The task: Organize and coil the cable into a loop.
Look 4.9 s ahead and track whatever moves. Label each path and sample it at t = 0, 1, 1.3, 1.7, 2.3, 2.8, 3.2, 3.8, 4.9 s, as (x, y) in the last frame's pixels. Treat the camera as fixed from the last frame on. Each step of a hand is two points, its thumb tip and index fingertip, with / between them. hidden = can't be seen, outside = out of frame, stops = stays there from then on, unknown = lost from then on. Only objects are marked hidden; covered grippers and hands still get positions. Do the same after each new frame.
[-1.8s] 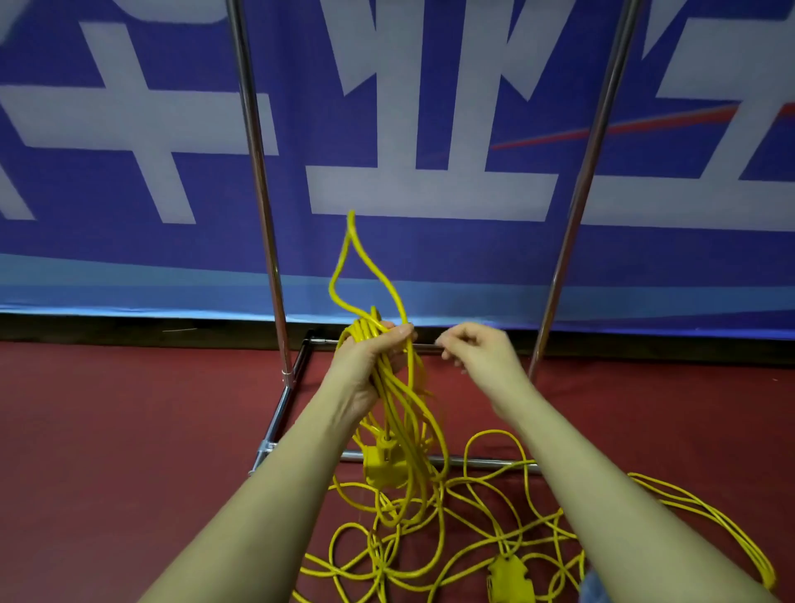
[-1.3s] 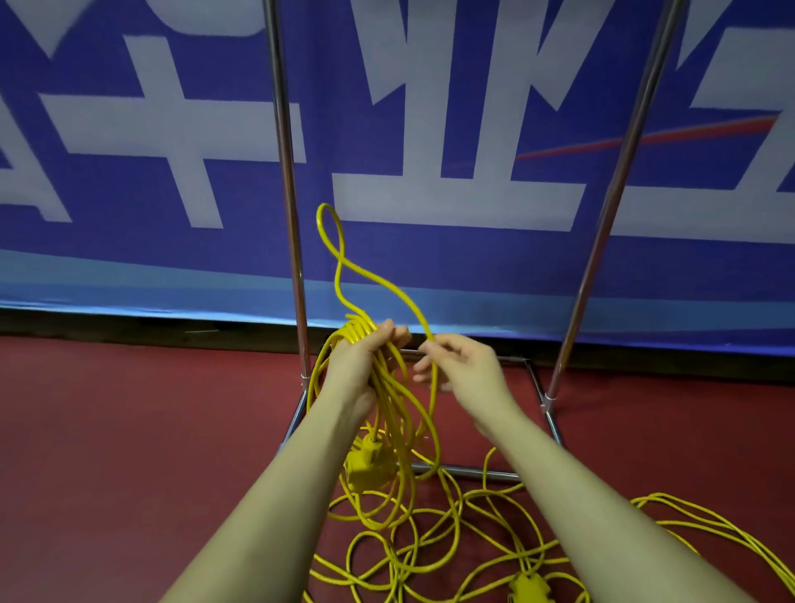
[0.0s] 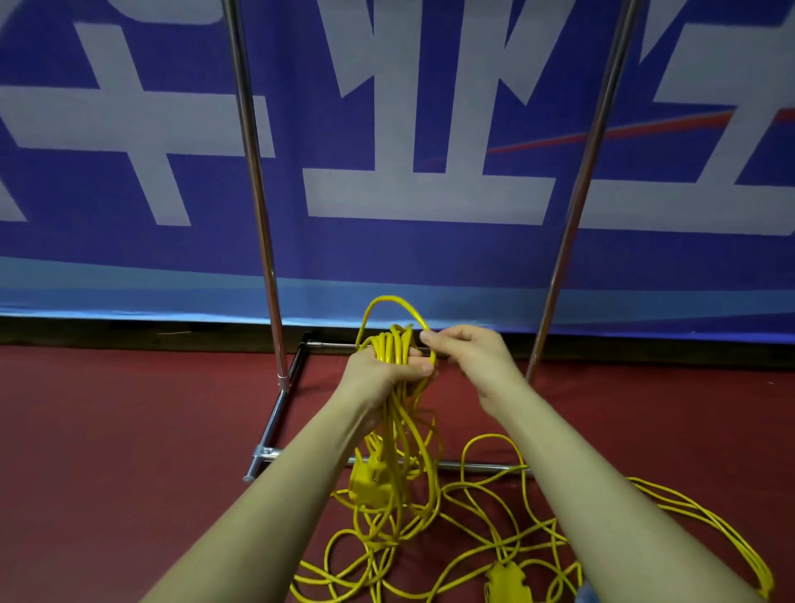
yellow extension cord: (395, 423) (372, 420) (390, 428) (409, 436) (388, 422) (362, 408) (364, 416) (358, 411) (348, 399)
left hand: (432, 371)/(424, 355) (395, 347)/(399, 347) (421, 374)/(420, 372) (446, 397)/(440, 377) (408, 349)/(408, 346) (355, 316)/(363, 319) (380, 330)/(386, 327) (355, 317)/(365, 326) (346, 306)/(366, 319)
right hand: (420, 335)/(430, 342) (476, 297)/(470, 309) (495, 276)/(494, 284) (520, 285)/(510, 290) (494, 324)/(492, 328) (449, 362)/(452, 384) (433, 328)/(438, 359) (487, 338)/(484, 361) (420, 421)/(438, 440)

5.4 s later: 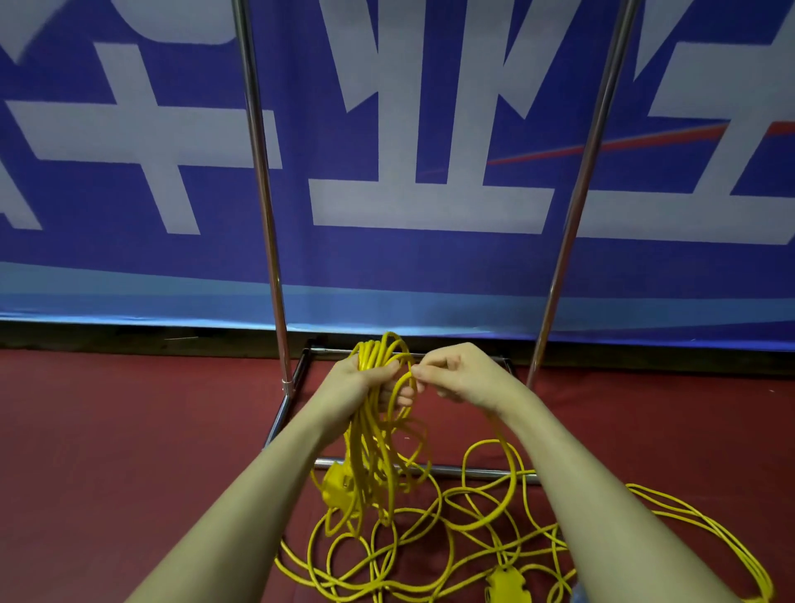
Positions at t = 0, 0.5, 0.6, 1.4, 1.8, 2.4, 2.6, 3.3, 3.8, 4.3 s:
yellow extension cord: (373, 433) (366, 419) (355, 421) (377, 440) (370, 428) (375, 418) (371, 415) (398, 438) (402, 423) (365, 422)
left hand: (400, 364)/(410, 374) (372, 331)/(370, 342) (375, 339)/(378, 344) (410, 371)/(412, 375) (399, 360)/(409, 362) (372, 323)/(371, 337) (378, 322)/(370, 339) (431, 401)/(429, 391) (411, 343)/(407, 330) (369, 324)/(369, 323)
right hand: (409, 366)/(420, 388) (442, 359)/(448, 354) (440, 352)/(442, 349) (428, 360)/(429, 356) (432, 353)/(435, 351) (440, 355)/(445, 350) (446, 338)/(445, 341) (456, 285)/(440, 296) (459, 310)/(459, 317) (424, 333)/(417, 345)

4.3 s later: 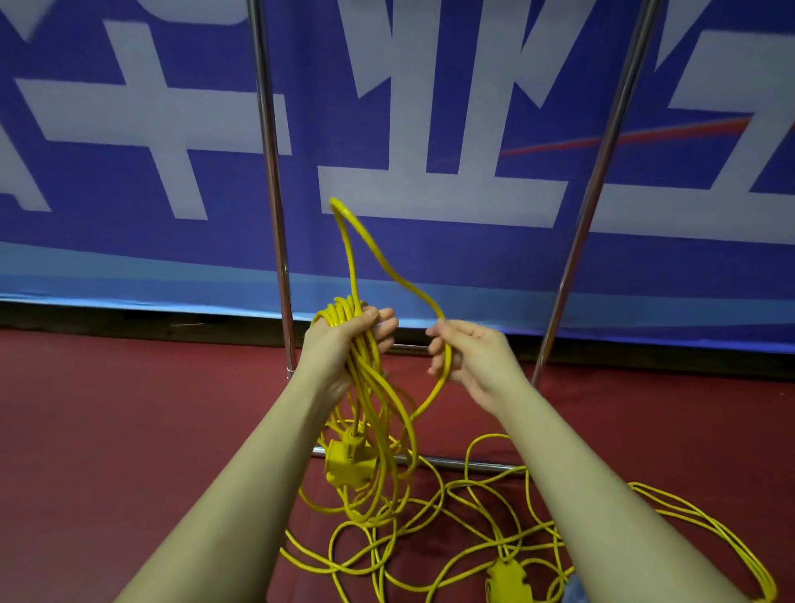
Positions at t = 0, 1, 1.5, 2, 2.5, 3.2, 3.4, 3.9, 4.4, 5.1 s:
yellow extension cord: (373, 410) (407, 425) (382, 407) (356, 409) (397, 422) (392, 410) (379, 407) (346, 405) (363, 403) (383, 396)
left hand: (379, 313)/(379, 312) (432, 369)/(432, 355) (386, 312)/(382, 307) (365, 312)/(367, 311) (431, 374)/(425, 363) (405, 329)/(406, 322) (390, 322)/(390, 318) (358, 309)/(366, 321) (344, 302)/(344, 306) (366, 299)/(370, 299)
right hand: (435, 324)/(427, 335) (500, 281)/(477, 287) (400, 388)/(399, 381) (461, 328)/(446, 336) (482, 285)/(481, 283) (419, 358)/(416, 364) (402, 371)/(411, 367) (453, 345)/(451, 349) (487, 337)/(486, 352) (487, 335)/(488, 345)

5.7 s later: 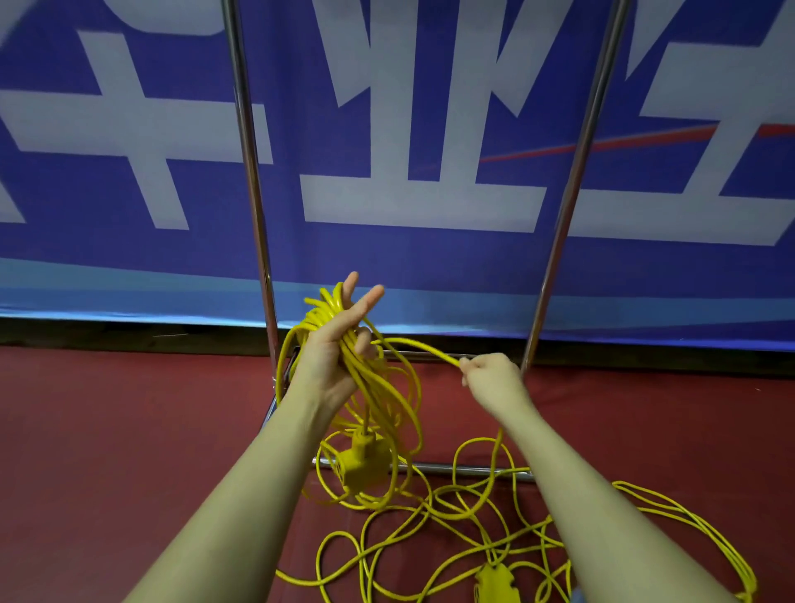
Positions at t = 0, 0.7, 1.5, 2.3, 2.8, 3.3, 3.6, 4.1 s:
yellow extension cord: (370, 400) (378, 428) (365, 413) (344, 448) (350, 450) (380, 414) (372, 418) (382, 413)
left hand: (371, 307)/(365, 275) (408, 369)/(411, 366) (341, 306)/(353, 310) (380, 398)/(362, 409) (356, 387)/(354, 384) (377, 365)/(371, 365) (364, 320)/(347, 338) (384, 316)/(384, 327)
right hand: (463, 358)/(466, 385) (419, 340)/(426, 352) (386, 389)/(377, 385) (374, 404)/(371, 323) (372, 381)/(375, 369) (404, 316)/(407, 312) (409, 357)/(408, 352) (438, 302)/(426, 317)

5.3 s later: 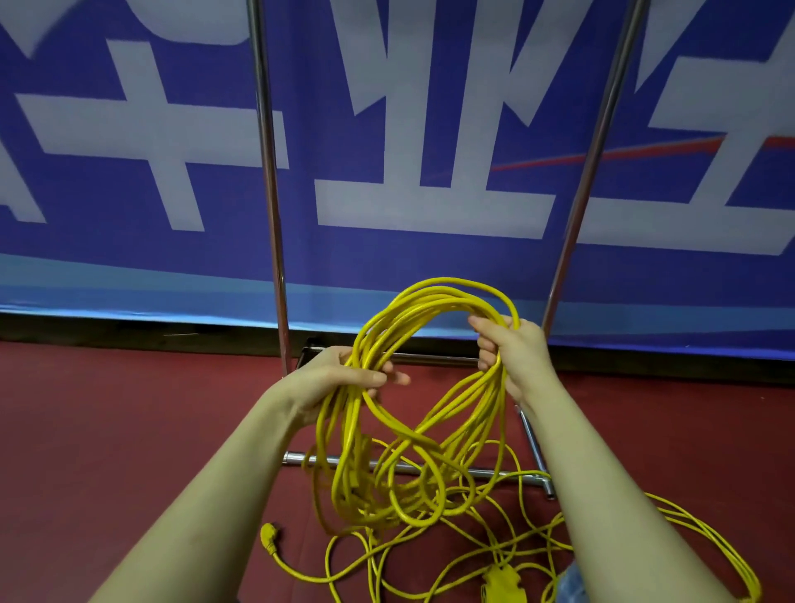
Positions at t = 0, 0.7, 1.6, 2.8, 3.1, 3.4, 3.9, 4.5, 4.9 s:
yellow extension cord: (410, 416) (410, 396) (419, 389) (391, 419) (358, 386) (341, 384) (331, 383) (326, 372) (327, 376)
left hand: (384, 383)/(391, 374) (366, 301)/(359, 315) (386, 319)/(368, 329) (337, 309)/(320, 332) (330, 288)/(318, 313) (292, 284)/(284, 310) (273, 289)/(273, 312) (262, 286)/(266, 304) (270, 288)/(274, 309)
right hand: (468, 321)/(468, 325) (472, 361)/(449, 354) (474, 284)/(470, 306) (447, 348)/(453, 361) (428, 344)/(457, 322) (391, 397)/(397, 373) (391, 430)/(378, 391) (412, 401)/(382, 371) (391, 396)/(390, 363)

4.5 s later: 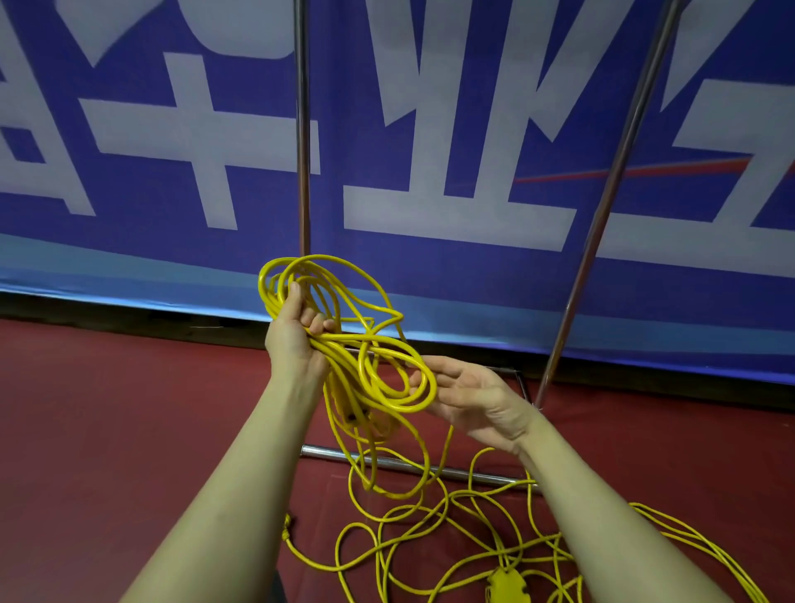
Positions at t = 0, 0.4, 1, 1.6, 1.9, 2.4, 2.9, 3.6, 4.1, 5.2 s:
yellow extension cord: (354, 363) (354, 368) (351, 370) (366, 371) (358, 380) (347, 375) (348, 374) (375, 397) (400, 411) (404, 422)
left hand: (298, 282)/(302, 298) (305, 284)/(308, 303) (334, 283)/(322, 306) (346, 275)/(337, 299) (337, 280)/(336, 299) (325, 283)/(324, 303) (328, 291)/(319, 311) (399, 366)/(398, 351) (421, 358)/(417, 341) (432, 370)/(436, 362)
right hand: (433, 393)/(404, 366) (413, 388)/(412, 359) (428, 362)/(447, 360) (388, 359)/(365, 358) (402, 389)/(406, 382) (435, 371)/(441, 347) (436, 388)/(437, 393) (473, 287)/(460, 283) (491, 290)/(467, 295) (492, 301)/(480, 299)

